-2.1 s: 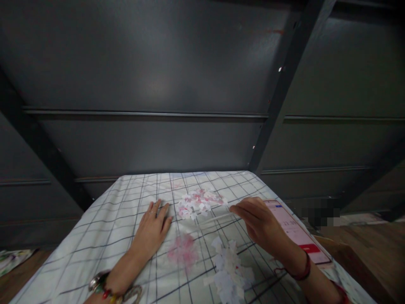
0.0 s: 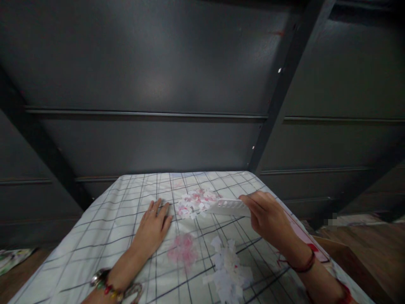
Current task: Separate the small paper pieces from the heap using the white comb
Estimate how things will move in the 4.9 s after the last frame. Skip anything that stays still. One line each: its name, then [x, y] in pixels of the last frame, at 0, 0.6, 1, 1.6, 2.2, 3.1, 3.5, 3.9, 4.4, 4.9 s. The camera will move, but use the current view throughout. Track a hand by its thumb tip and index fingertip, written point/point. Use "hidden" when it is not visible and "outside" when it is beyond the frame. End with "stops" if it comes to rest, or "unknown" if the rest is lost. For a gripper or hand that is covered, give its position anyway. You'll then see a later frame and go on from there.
white comb: [230, 207] [218, 213] [219, 218] [234, 222] [215, 210] [217, 219] [216, 223] [227, 201] [228, 201] [221, 196]
small white paper square: hidden hidden hidden hidden hidden [194, 231] [194, 239] [192, 244] stops
right hand: [253, 207]/[238, 203] [250, 211]/[232, 210] [250, 206]/[235, 209] [255, 204]/[243, 209] [242, 210]/[224, 208] [244, 214]/[229, 215] [247, 217]/[229, 216] [250, 204]/[235, 198] [249, 204]/[233, 198] [243, 201]/[227, 194]

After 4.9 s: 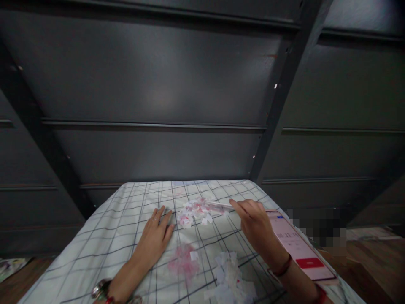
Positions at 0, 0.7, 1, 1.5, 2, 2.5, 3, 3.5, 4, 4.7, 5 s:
white comb: [223, 206] [240, 203] [235, 206] [244, 206] [241, 213] [234, 220] [233, 223] [222, 222] [236, 229] [225, 233] [219, 234]
right hand: [244, 211]/[228, 204] [262, 208]/[248, 200] [258, 210]/[243, 203] [265, 209]/[250, 202] [264, 215]/[246, 211] [257, 218]/[241, 216] [258, 221]/[242, 220] [249, 224]/[230, 222] [257, 221]/[240, 222] [253, 224]/[236, 224] [247, 226]/[229, 226]

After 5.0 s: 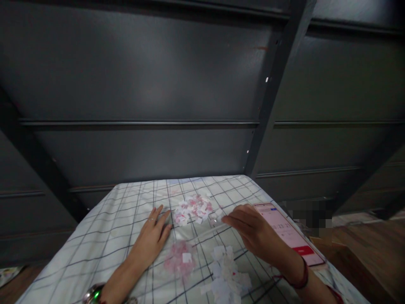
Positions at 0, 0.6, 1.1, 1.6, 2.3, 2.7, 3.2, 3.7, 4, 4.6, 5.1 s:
white comb: [212, 231] [234, 207] [229, 218] [234, 215] [240, 206] [237, 207] [241, 208] [235, 213] [230, 219] [238, 219] [238, 218]
left hand: [169, 225]/[170, 213] [172, 227]/[174, 215] [180, 238]/[190, 233] [179, 236]/[189, 231] [179, 236]/[189, 228] [183, 244]/[193, 234] [169, 221]/[171, 212] stops
right hand: [240, 221]/[222, 223] [254, 205]/[240, 202] [252, 211]/[236, 211] [257, 209]/[242, 210] [264, 206]/[247, 202] [263, 207]/[245, 204] [266, 207]/[248, 204] [259, 211]/[239, 209] [254, 211]/[237, 213] [264, 213]/[245, 214] [264, 214]/[245, 213]

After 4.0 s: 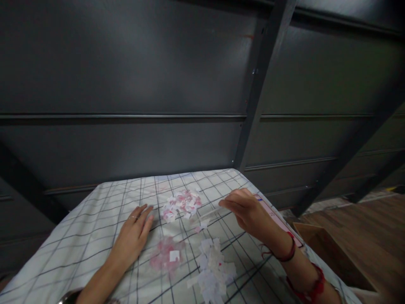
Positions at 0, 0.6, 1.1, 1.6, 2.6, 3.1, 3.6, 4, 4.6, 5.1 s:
white comb: [214, 213] [222, 212] [223, 211] [222, 213] [222, 213] [223, 214] [223, 215] [219, 215] [221, 201] [220, 202]
left hand: [152, 218]/[153, 209] [152, 219]/[154, 209] [153, 219]/[155, 209] [172, 236]/[178, 220] [193, 249]/[197, 233] [198, 251]/[199, 236] [158, 229]/[166, 212] [150, 226]/[155, 207] [151, 229]/[155, 209] [151, 228]/[153, 206]
right hand: [238, 203]/[221, 207] [247, 205]/[229, 207] [247, 205]/[229, 206] [246, 205]/[228, 207] [246, 205]/[229, 208] [247, 205]/[230, 207] [246, 204]/[229, 206] [242, 202]/[227, 207] [246, 198]/[230, 199] [245, 198]/[229, 199]

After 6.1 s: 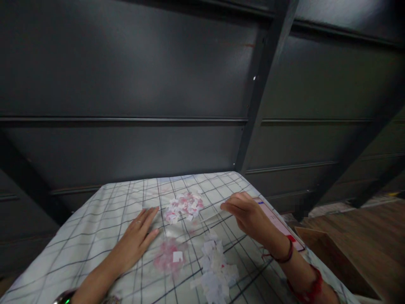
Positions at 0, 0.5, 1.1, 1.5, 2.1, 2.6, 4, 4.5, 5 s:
white comb: [213, 213] [210, 216] [208, 222] [212, 217] [206, 223] [203, 227] [198, 237] [212, 209] [204, 217]
left hand: [156, 230]/[159, 208] [156, 231]/[159, 209] [157, 232]/[160, 211] [157, 231]/[160, 211] [157, 233]/[159, 213] [157, 234]/[160, 213] [157, 233]/[160, 218] stops
right hand: [236, 207]/[221, 211] [237, 211]/[220, 213] [236, 212]/[220, 215] [240, 210]/[224, 212] [232, 213]/[218, 216] [232, 217]/[215, 219] [227, 223]/[211, 229] [235, 206]/[220, 206] [231, 215]/[213, 216]

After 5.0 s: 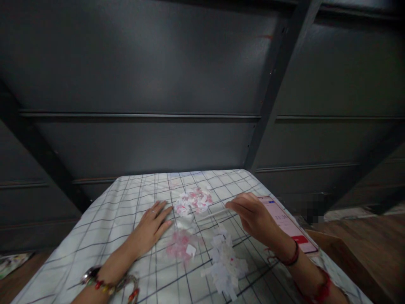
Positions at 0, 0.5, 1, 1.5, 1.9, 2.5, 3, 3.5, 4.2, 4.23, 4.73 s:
white comb: [215, 210] [215, 216] [213, 218] [224, 219] [224, 205] [216, 211] [216, 220] [220, 215] [245, 233] [246, 235] [253, 265]
left hand: [170, 222]/[172, 209] [170, 222]/[172, 209] [170, 223]/[172, 210] [170, 223]/[172, 210] [170, 223]/[172, 210] [170, 223]/[173, 209] [170, 223]/[172, 209] [166, 220]/[167, 207] [164, 221]/[165, 210] [164, 221]/[165, 210] [163, 222]/[164, 216]
right hand: [242, 210]/[225, 209] [242, 209]/[226, 210] [239, 211]/[223, 212] [251, 206]/[235, 209] [249, 202]/[233, 202] [243, 207]/[227, 209] [246, 208]/[229, 210] [245, 209]/[228, 210] [275, 229]/[257, 233] [277, 230]/[258, 234] [282, 253]/[266, 261]

